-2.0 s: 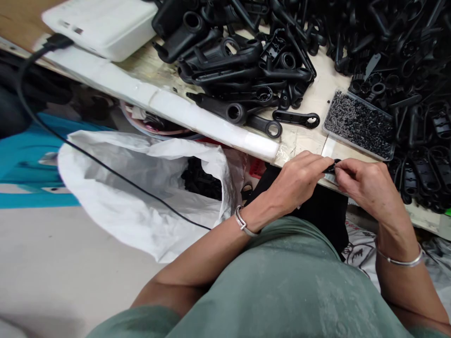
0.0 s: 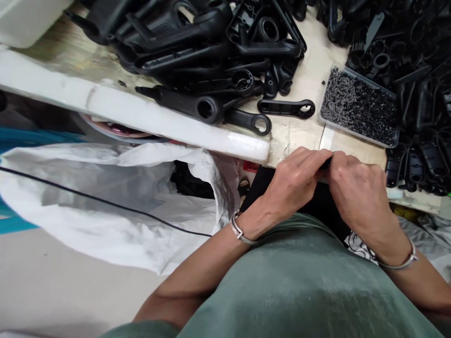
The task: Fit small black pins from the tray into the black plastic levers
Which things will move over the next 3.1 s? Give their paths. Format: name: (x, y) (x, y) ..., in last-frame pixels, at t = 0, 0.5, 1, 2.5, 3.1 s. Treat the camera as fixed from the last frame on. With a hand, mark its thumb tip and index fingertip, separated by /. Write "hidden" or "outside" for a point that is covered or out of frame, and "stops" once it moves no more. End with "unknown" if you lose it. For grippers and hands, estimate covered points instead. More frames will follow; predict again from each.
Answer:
black plastic lever: (324, 167) (332, 163) (342, 171) (347, 173) (347, 168)
left hand: (316, 164)/(332, 159) (327, 167)/(339, 157) (341, 177)/(350, 171) (345, 180)/(356, 173) (343, 184)/(358, 176)
right hand: (344, 167)/(332, 169) (348, 169)/(347, 156) (348, 169)/(362, 158) (374, 169)/(367, 163) (363, 172)/(361, 157)

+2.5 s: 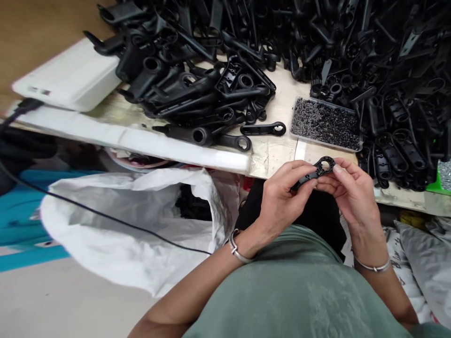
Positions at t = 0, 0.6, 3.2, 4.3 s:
black plastic lever: (263, 129) (263, 129) (283, 124) (293, 162)
left hand: (313, 179)/(318, 172) (312, 183)/(323, 175) (266, 118)/(281, 127) (311, 127)/(312, 138)
right hand: (332, 166)/(333, 164) (327, 171)/(328, 159) (381, 139)/(376, 129) (335, 128)/(337, 129)

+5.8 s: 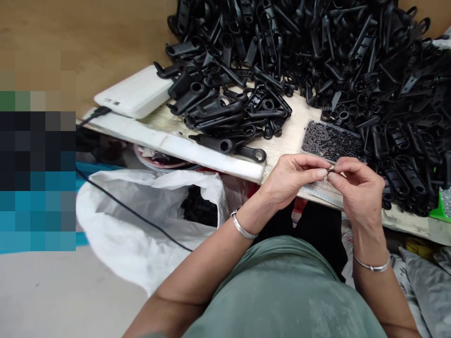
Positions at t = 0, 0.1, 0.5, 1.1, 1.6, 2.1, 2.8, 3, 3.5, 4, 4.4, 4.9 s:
black plastic lever: hidden hidden hidden hidden (299, 173) (305, 179) (311, 178) (311, 178) (312, 178) (312, 177) (307, 178) (308, 179)
small black pin: (330, 170) (328, 172) (328, 173) (327, 176) (326, 177) (319, 181) (320, 184) (318, 184) (318, 184) (318, 184) (322, 184) (317, 181)
left hand: (337, 175)/(330, 167) (335, 176)/(329, 169) (334, 178)/(328, 171) (324, 181)/(329, 172) (292, 174)/(291, 174) (297, 185)/(295, 186) (306, 176)/(309, 184) (306, 177)/(311, 183) (309, 176)/(312, 183) (311, 176)/(311, 183) (304, 181)/(308, 178) (302, 181)/(307, 182)
right hand: (326, 176)/(334, 172) (325, 177)/(332, 173) (329, 177)/(329, 175) (329, 177)/(327, 177) (329, 179)/(326, 180) (323, 183)/(319, 187) (323, 187)/(318, 192) (321, 188)/(317, 192) (322, 187)/(318, 191) (321, 188)/(317, 192) (325, 186)/(322, 189) (321, 183)/(318, 186)

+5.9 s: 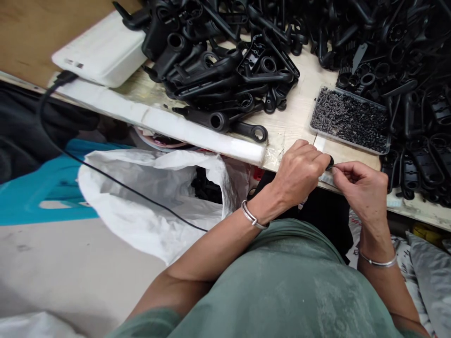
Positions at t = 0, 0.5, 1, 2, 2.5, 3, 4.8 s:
black plastic lever: (324, 161) (324, 163) (316, 164) (317, 165) (316, 165) (315, 166) (269, 77)
left hand: (319, 158)/(322, 167) (321, 158)/(323, 164) (312, 166)/(319, 164) (313, 167)/(319, 165) (309, 167)/(318, 165) (308, 166)/(317, 162) (250, 125)/(249, 138)
right hand: (335, 171)/(331, 173) (335, 170)/(331, 172) (332, 168)/(328, 171) (328, 167)/(323, 175) (329, 166)/(331, 177) (320, 169)/(320, 177) (434, 102)/(435, 85)

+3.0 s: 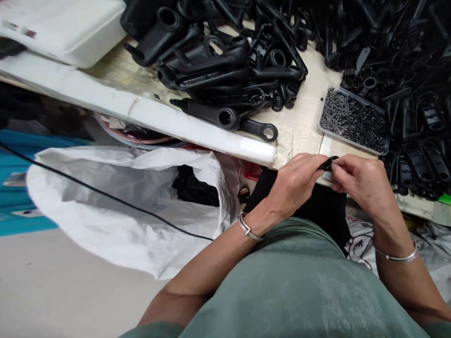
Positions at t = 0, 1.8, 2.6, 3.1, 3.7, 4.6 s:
black plastic lever: (324, 165) (284, 75) stops
black plastic lever: (259, 129) (263, 129) (326, 154) (326, 149) (322, 154) (344, 164)
black plastic lever: hidden hidden hidden (290, 125) (282, 112) (282, 112)
left hand: (320, 166)/(329, 162) (262, 123)/(260, 137) (322, 150)/(324, 159) (308, 144)/(312, 154) (314, 141)/(315, 136) (334, 165)/(331, 167)
right hand: (329, 168)/(327, 176) (426, 109)/(426, 93) (365, 148)/(357, 150) (342, 159)/(332, 146) (342, 155)/(329, 154) (346, 172)/(336, 156)

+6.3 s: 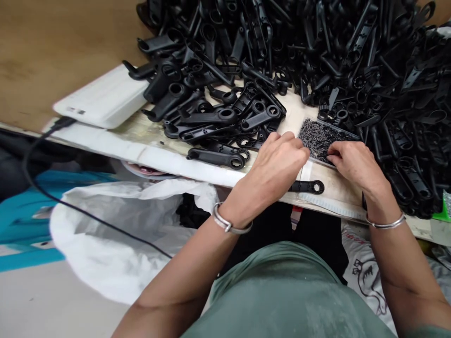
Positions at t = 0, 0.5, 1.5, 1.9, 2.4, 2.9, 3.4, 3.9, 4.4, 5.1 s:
small black pin: hidden hidden (328, 139) (324, 139) (331, 162) (335, 177) (327, 185) (327, 186) (329, 187) hidden
left hand: (297, 153)/(298, 166) (314, 137)/(315, 154) (322, 139)/(329, 135) (316, 138)/(326, 137) (327, 158)/(329, 153) (337, 185)/(330, 176) (328, 189)/(327, 182) (322, 186)/(329, 188) (306, 188)/(314, 182) (293, 193)/(293, 203)
right hand: (332, 157)/(328, 159) (338, 151)/(331, 149) (329, 144)/(330, 143) (323, 143)/(324, 142) (338, 162)/(340, 155) (335, 186)/(339, 180) (328, 189)/(336, 184) (328, 188)/(324, 187) (330, 188)/(327, 189) (320, 191)/(319, 194)

